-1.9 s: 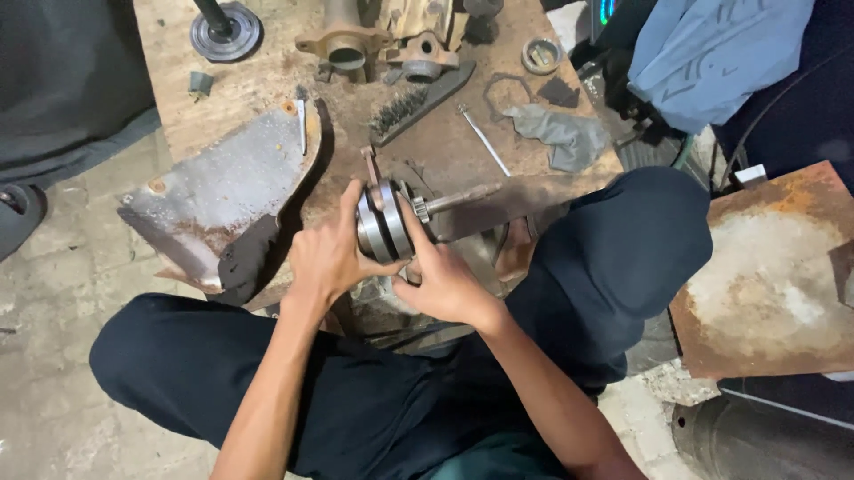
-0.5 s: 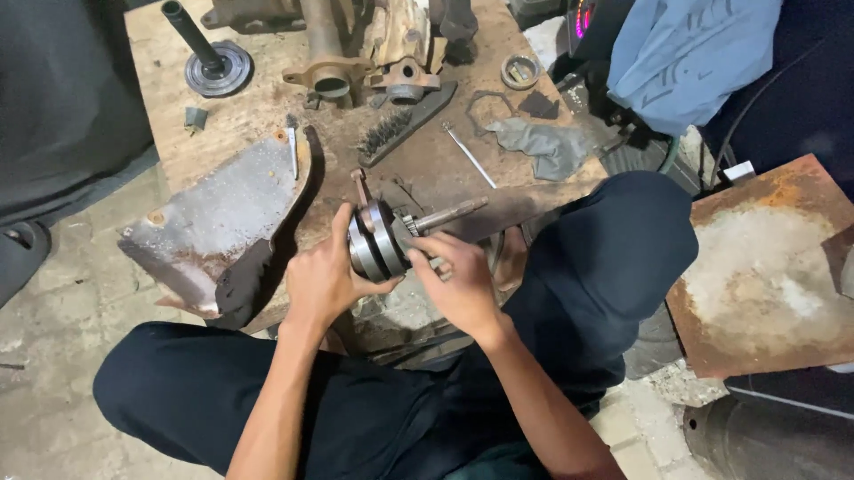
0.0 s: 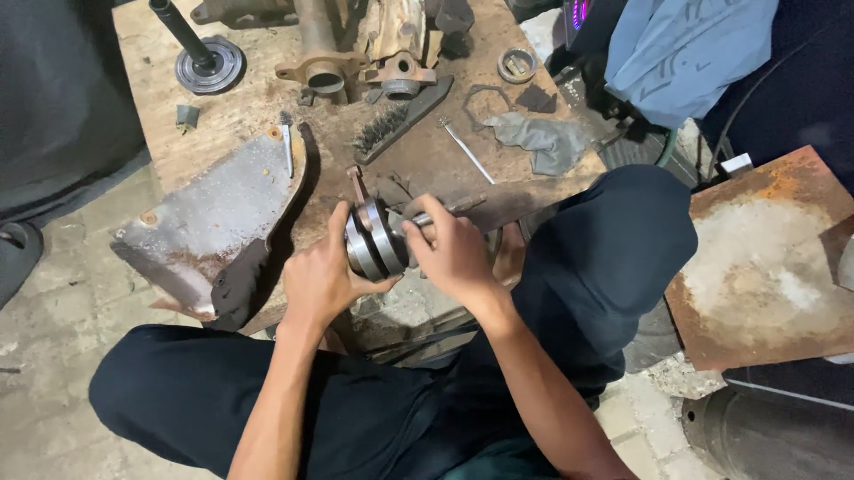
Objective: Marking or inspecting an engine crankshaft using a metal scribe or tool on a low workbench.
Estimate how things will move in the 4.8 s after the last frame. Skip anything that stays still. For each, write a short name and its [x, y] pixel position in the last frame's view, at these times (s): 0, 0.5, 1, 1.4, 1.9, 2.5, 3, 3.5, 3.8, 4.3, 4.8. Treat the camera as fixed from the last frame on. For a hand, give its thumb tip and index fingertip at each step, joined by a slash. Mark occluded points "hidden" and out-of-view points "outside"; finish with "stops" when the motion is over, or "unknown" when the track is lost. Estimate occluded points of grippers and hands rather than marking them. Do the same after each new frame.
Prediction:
folded grey sandpaper piece: [402, 225] [414, 215] [416, 220] [404, 219] [399, 209] [400, 208] [402, 207] [400, 208] [401, 199] [430, 199] [429, 207]
right hand: [408, 228]/[411, 218] [410, 219]/[406, 218] [405, 221]/[401, 221] [395, 220]/[412, 222] [396, 226]/[393, 198] [395, 225]/[395, 204] [395, 226]/[397, 196] [402, 234]/[394, 187] [395, 215]/[403, 207] [418, 194]/[409, 191] [414, 211]/[400, 202]

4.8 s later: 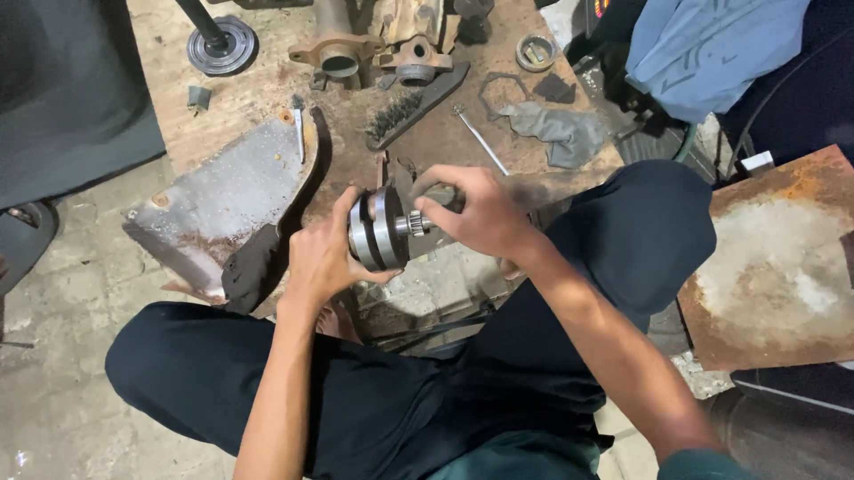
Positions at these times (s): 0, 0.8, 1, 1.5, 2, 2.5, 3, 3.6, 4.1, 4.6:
steel engine crankshaft: [382, 229] [383, 240] stops
folded grey sandpaper piece: [440, 197] [425, 233] [402, 234] [404, 230] hidden hidden hidden [403, 239] hidden hidden
left hand: [395, 273]/[355, 192] [387, 286]/[362, 200] stops
right hand: [424, 200]/[411, 191] [423, 246]/[411, 247] [415, 246]/[409, 244] [415, 239]/[411, 234] [405, 249]/[403, 243] [409, 265]/[405, 259] [412, 252]/[408, 248] [409, 239]/[405, 235] [408, 245]/[404, 243] [413, 241]/[408, 235]

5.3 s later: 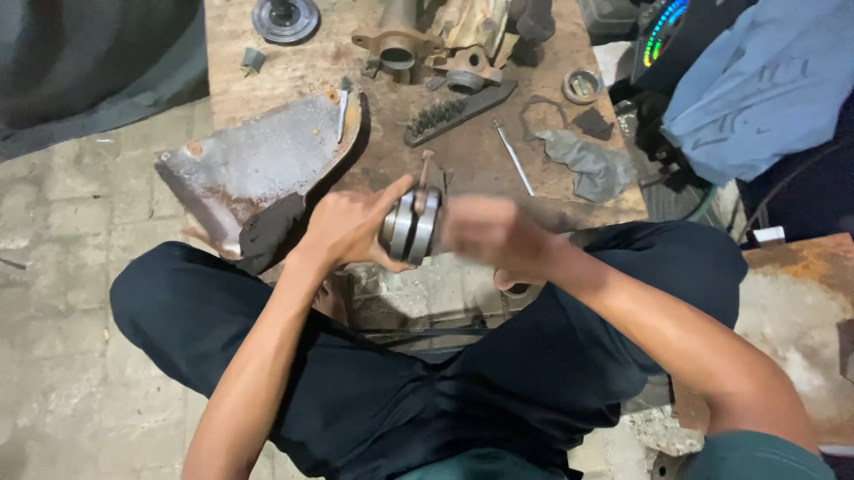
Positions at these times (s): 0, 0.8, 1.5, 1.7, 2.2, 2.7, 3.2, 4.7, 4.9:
folded grey sandpaper piece: hidden [469, 232] [448, 235] [464, 232] [465, 221] [466, 209] [475, 205] [462, 228] [466, 224]
left hand: [406, 269]/[406, 179] [408, 260]/[400, 185] [410, 259]/[404, 187] [411, 260]/[403, 188] [409, 263]/[400, 183] [412, 262]/[404, 183] [395, 230]/[401, 191] [398, 267]/[403, 186] [396, 269]/[406, 188]
right hand: [490, 277]/[450, 241] [452, 225]/[452, 228] [446, 231]/[448, 231] [444, 226]/[448, 227] [447, 227]/[439, 220] [446, 214]/[443, 205] [451, 208]/[446, 203] [448, 235]/[445, 232] [448, 221]/[442, 218]

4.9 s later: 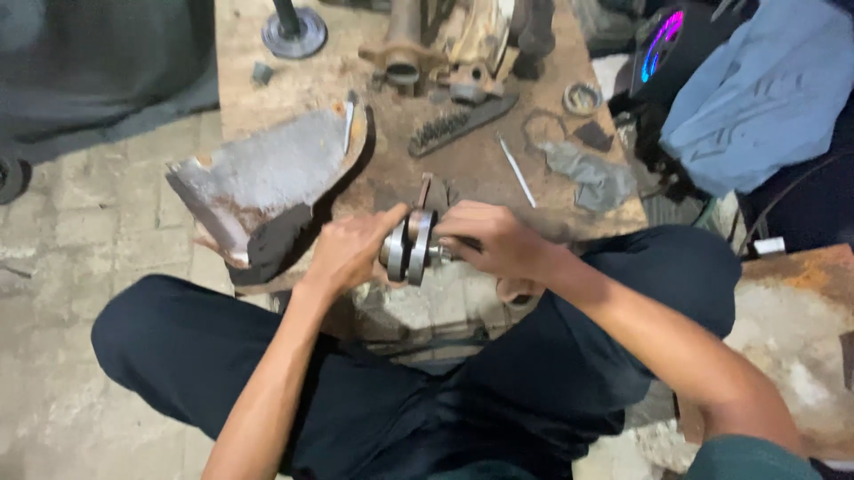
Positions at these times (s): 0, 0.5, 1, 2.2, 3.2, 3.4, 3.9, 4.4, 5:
folded grey sandpaper piece: [460, 243] [460, 247] [439, 262] [456, 249] [454, 250] [451, 262] [464, 237] [443, 256] [451, 243]
left hand: [393, 287]/[402, 207] [381, 260]/[399, 211] [383, 269]/[397, 212] [395, 262]/[405, 210] [392, 274]/[397, 205] [396, 276]/[396, 208] [373, 249]/[395, 213] [391, 274]/[395, 210] [391, 286]/[401, 206]
right hand: [443, 240]/[437, 237] [444, 246]/[436, 239] [430, 266]/[436, 266] [441, 251]/[436, 246] [441, 245]/[435, 240] [435, 267]/[432, 261] [443, 235]/[438, 229] [440, 249]/[434, 245] [444, 238]/[434, 236]

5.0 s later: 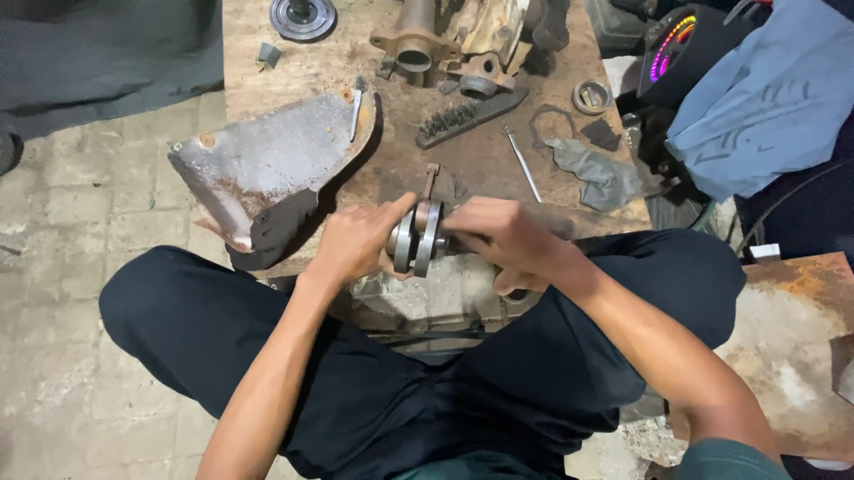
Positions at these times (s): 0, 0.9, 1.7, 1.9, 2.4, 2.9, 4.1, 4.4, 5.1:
folded grey sandpaper piece: [462, 236] [466, 227] [472, 242] [471, 231] [470, 228] [472, 239] [469, 232] [469, 232] [484, 219]
left hand: [396, 277]/[411, 196] [407, 271]/[409, 192] [400, 248]/[411, 196] [399, 261]/[407, 194] [399, 242]/[406, 198] [388, 233]/[410, 196] [392, 256]/[409, 198] [396, 247]/[408, 200] [373, 243]/[404, 201]
right hand: [455, 231]/[445, 228] [455, 223]/[443, 221] [450, 244]/[440, 241] [452, 232]/[443, 226] [453, 228]/[444, 220] [452, 241]/[446, 236] [451, 234]/[443, 225] [449, 232]/[444, 228] [464, 215]/[462, 210]

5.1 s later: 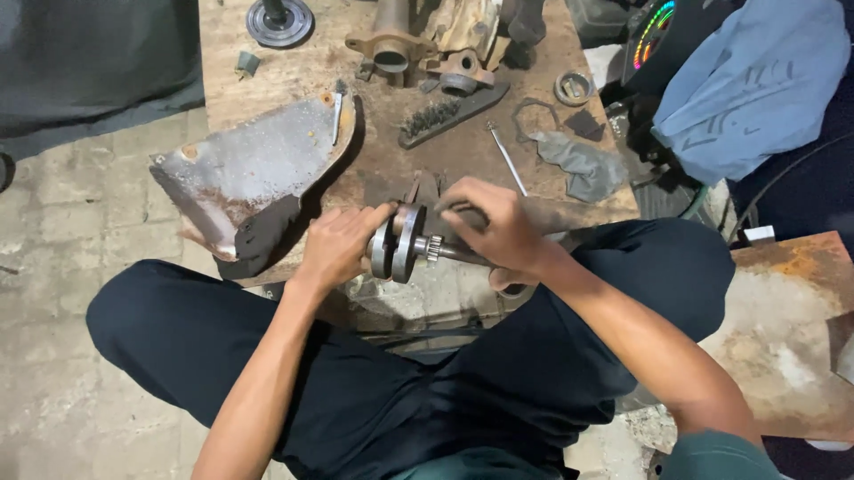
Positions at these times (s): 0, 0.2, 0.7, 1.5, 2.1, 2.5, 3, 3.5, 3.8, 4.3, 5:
folded grey sandpaper piece: [464, 216] [447, 248] [422, 258] [450, 234] [451, 239] [461, 205] [452, 237] [448, 245] [449, 244] [453, 231] [454, 239]
left hand: [359, 245]/[387, 202] [361, 244]/[388, 202] [376, 247]/[391, 203] [378, 264]/[394, 201] [375, 263]/[396, 206] [374, 256]/[393, 204] [378, 258]/[396, 204] [373, 249]/[394, 204] [374, 258]/[395, 203] [382, 255]/[396, 199] [376, 230]/[398, 205]
right hand: [444, 213]/[442, 208] [430, 243]/[425, 242] [423, 267]/[423, 265] [435, 236]/[427, 229] [431, 243]/[426, 236] [451, 213]/[446, 208] [437, 238]/[429, 233] [430, 250]/[423, 247] [431, 250]/[426, 249] [436, 233]/[429, 226] [433, 246]/[432, 241]

